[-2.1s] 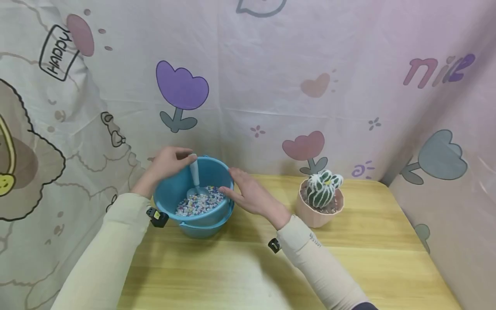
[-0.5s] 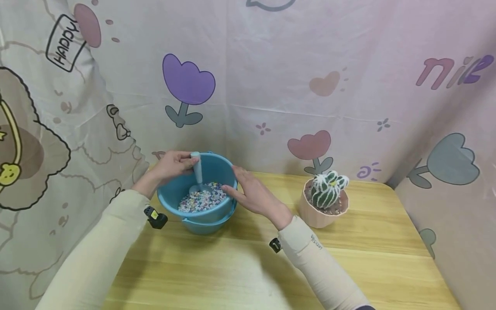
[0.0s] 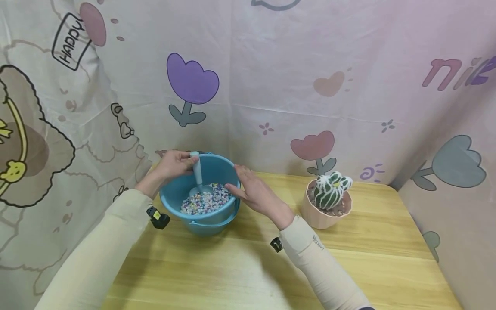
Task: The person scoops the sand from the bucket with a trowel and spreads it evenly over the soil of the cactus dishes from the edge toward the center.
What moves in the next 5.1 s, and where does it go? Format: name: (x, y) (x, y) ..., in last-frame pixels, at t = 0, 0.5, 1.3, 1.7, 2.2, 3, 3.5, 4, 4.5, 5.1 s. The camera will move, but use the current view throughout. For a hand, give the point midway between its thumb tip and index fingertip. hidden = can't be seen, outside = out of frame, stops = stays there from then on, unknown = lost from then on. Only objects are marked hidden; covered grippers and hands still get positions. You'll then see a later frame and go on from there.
light blue plastic trowel: (198, 177) (198, 178) (199, 180) (198, 180) (199, 183) (200, 180) (200, 180) (199, 177) (197, 171) (202, 164)
left hand: (191, 158) (191, 157) (192, 161) (191, 160) (189, 162) (185, 157) (184, 157) (177, 151) (170, 148) (172, 139)

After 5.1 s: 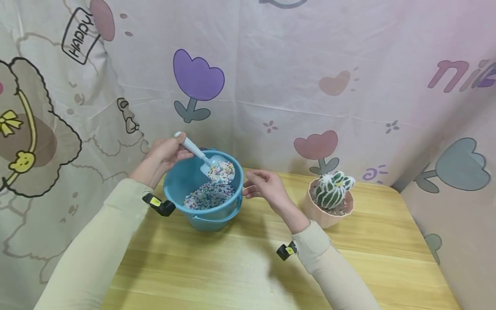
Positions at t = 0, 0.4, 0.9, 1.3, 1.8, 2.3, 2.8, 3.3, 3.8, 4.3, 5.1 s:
light blue plastic trowel: (206, 160) (215, 155) (233, 153) (244, 153) (254, 154) (266, 156) (275, 158) (280, 160) (286, 163) (288, 163) (293, 164)
left hand: (176, 135) (187, 131) (205, 127) (217, 126) (230, 127) (241, 129) (251, 133) (258, 135) (264, 138) (265, 139) (271, 141)
right hand: (241, 175) (253, 178) (281, 187) (301, 195) (325, 196) (348, 194) (362, 194) (358, 195) (353, 195) stops

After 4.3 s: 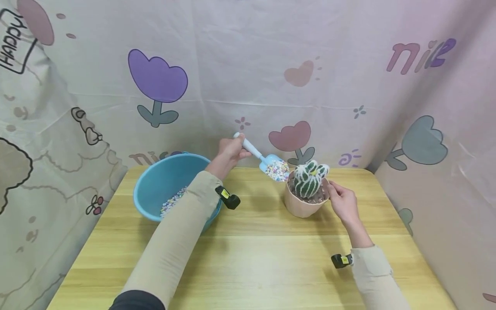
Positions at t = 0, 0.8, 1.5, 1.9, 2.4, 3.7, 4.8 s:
light blue plastic trowel: (263, 158) (268, 159) (272, 161) stops
left hand: (237, 136) (244, 138) (249, 139) (252, 138) (255, 137) stops

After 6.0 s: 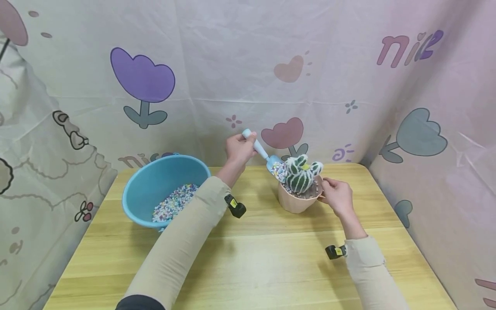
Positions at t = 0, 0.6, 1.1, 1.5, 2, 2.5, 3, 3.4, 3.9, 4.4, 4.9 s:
light blue plastic trowel: (268, 158) (267, 157) (267, 157) (268, 157) (269, 156) (268, 156) (268, 155) (266, 154) (265, 154) (264, 153) (258, 152)

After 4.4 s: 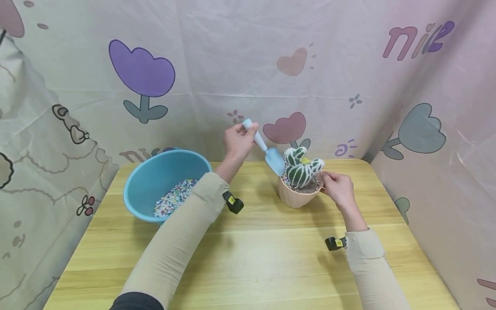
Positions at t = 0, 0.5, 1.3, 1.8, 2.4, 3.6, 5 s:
light blue plastic trowel: (266, 149) (260, 148) (242, 143) (216, 140) (185, 141) (160, 168) (167, 177)
left hand: (250, 123) (244, 121) (222, 116) (190, 113) (154, 114) (131, 143) (145, 157)
right hand: (319, 173) (320, 173) (318, 184) (288, 183) (257, 182) (205, 183) (202, 182)

